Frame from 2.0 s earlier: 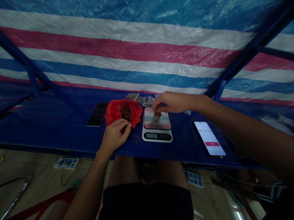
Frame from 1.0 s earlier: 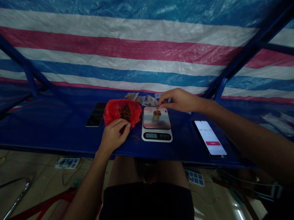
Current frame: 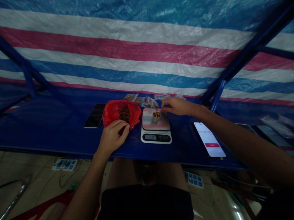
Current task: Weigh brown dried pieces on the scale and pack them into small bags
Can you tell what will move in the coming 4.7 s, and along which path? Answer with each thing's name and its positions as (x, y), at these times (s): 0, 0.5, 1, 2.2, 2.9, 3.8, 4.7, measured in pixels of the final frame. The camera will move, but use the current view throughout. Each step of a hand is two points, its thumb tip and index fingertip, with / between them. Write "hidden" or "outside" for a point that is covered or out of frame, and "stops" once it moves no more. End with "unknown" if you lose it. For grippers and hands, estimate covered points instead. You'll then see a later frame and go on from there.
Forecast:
small clear plastic cup: (156, 117) (156, 117) (156, 117) (156, 117) (156, 117) (157, 117) (177, 98)
small clear zip bag: (148, 102) (148, 102) (148, 102) (148, 102) (148, 102) (153, 101) (163, 97)
portion of brown dried pieces: (157, 114) (157, 114) (157, 114) (157, 114) (157, 114) (157, 114) (175, 97)
left hand: (128, 126)/(130, 127) (128, 126)/(130, 127) (128, 126)/(130, 127) (127, 126)/(130, 127) (124, 125)/(128, 127) (153, 105)/(151, 98) (167, 101)/(166, 94)
right hand: (162, 110)/(162, 111) (157, 109)/(156, 109) (156, 108)/(155, 108) (159, 113)/(158, 114) (168, 97)/(162, 102) (157, 120)/(156, 114) (171, 100)/(172, 95)

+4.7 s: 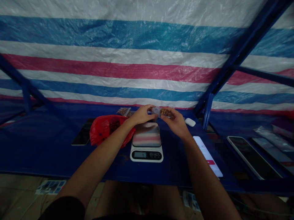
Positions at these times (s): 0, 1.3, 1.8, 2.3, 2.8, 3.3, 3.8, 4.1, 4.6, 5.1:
small clear plastic cup: (166, 114) (153, 115) (149, 109) (150, 123) (145, 136) stops
small clear zip bag: (154, 112) (144, 117) (144, 119) (138, 115) (136, 118) (134, 119) (137, 116) (135, 116) stops
portion of brown dried pieces: (164, 112) (145, 118) (143, 124) (139, 119) (136, 122) (134, 123) (137, 119) (135, 118) (136, 118) (135, 120)
left hand: (157, 116)/(158, 109) (147, 123)/(149, 117) (147, 120)/(149, 114) (141, 115)/(137, 109) (141, 116)/(134, 114) (140, 116)/(132, 115) (134, 112)/(132, 112) (132, 110)/(131, 110) (132, 111)/(131, 111) (134, 112)/(133, 112)
right hand: (160, 116)/(162, 110) (151, 120)/(154, 112) (147, 112)/(148, 104) (149, 126)/(149, 117) (144, 125)/(143, 119) (138, 116)/(139, 116) (141, 108)/(142, 111) (139, 110)/(140, 112) (139, 111)/(140, 112) (137, 112)/(137, 114)

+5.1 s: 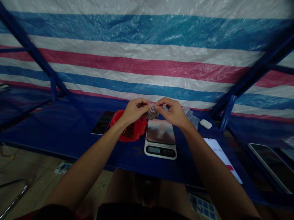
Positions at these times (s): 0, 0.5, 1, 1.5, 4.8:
small clear zip bag: (152, 111) (152, 111) (152, 109) (141, 103) (121, 113)
portion of brown dried pieces: (152, 114) (152, 114) (153, 111) (140, 107) hidden
left hand: (153, 105)/(151, 106) (155, 104)/(154, 106) (151, 99)/(150, 100) (142, 98)/(143, 98) (77, 198)/(76, 199)
right hand: (155, 106)/(155, 108) (154, 104)/(154, 106) (158, 102)/(158, 105) (175, 130)/(181, 133) (187, 219)/outside

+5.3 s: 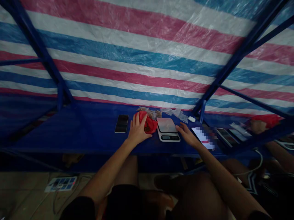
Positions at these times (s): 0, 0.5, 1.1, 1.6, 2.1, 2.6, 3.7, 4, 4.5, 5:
red plastic bag of dried pieces: (146, 123) (135, 122) (129, 120) (133, 121) (129, 121) (129, 120) (132, 126) (133, 124) (129, 122) (129, 122)
white digital scale: (168, 130) (160, 131) (153, 133) stops
small zip bag of brown pieces: (158, 114) (158, 114) (158, 114) (152, 114) stops
empty clear zip bag: (167, 111) (167, 111) (167, 111) (165, 111) (160, 111) (152, 112) (159, 111) stops
pinch of brown dried pieces: hidden hidden hidden hidden hidden hidden hidden (133, 117) (156, 122) (154, 121)
left hand: (151, 136)/(146, 117) (134, 128)/(133, 121) (130, 125)/(127, 116) (136, 116)/(136, 115) (130, 115)/(133, 116) (125, 117)/(120, 109) (129, 113)/(133, 112) (128, 114)/(132, 112) (129, 127)/(133, 125) (127, 126)/(132, 124)
right hand: (175, 127)/(178, 123) (165, 126)/(164, 125) (163, 116)/(161, 116) (167, 111)/(166, 108) (163, 114)/(165, 111) (153, 114)/(148, 111) (133, 122)/(130, 123) (135, 118)/(131, 119) (158, 123)/(155, 125) (156, 123)/(152, 124)

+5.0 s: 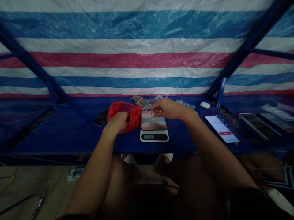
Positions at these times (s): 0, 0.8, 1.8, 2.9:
pinch of brown dried pieces: (153, 112) (152, 113) (154, 120) (154, 120)
left hand: (123, 121)/(130, 118) (125, 118)/(130, 118) (124, 120)/(129, 119) (153, 113)/(157, 115)
right hand: (156, 115)/(151, 116) (152, 116)/(151, 118) (156, 110)/(153, 112) (159, 108)/(156, 110)

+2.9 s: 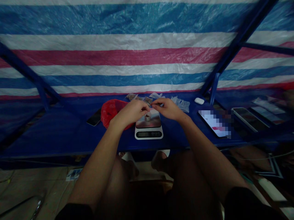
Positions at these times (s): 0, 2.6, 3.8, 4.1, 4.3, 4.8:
red plastic bag of dried pieces: (116, 114) (107, 115) (112, 114) stops
pinch of brown dried pieces: hidden (115, 115) (122, 96) (142, 106) (145, 110) (148, 111)
left hand: (147, 111)/(151, 113) (112, 116)/(115, 111) (117, 116)/(123, 114) (118, 110)/(125, 108) (124, 109)/(130, 107) (134, 111)/(137, 110)
right hand: (153, 106)/(149, 108) (119, 116)/(118, 119) (121, 102)/(117, 100) (143, 108)/(139, 107) (146, 112)/(141, 112) (148, 114)/(142, 114)

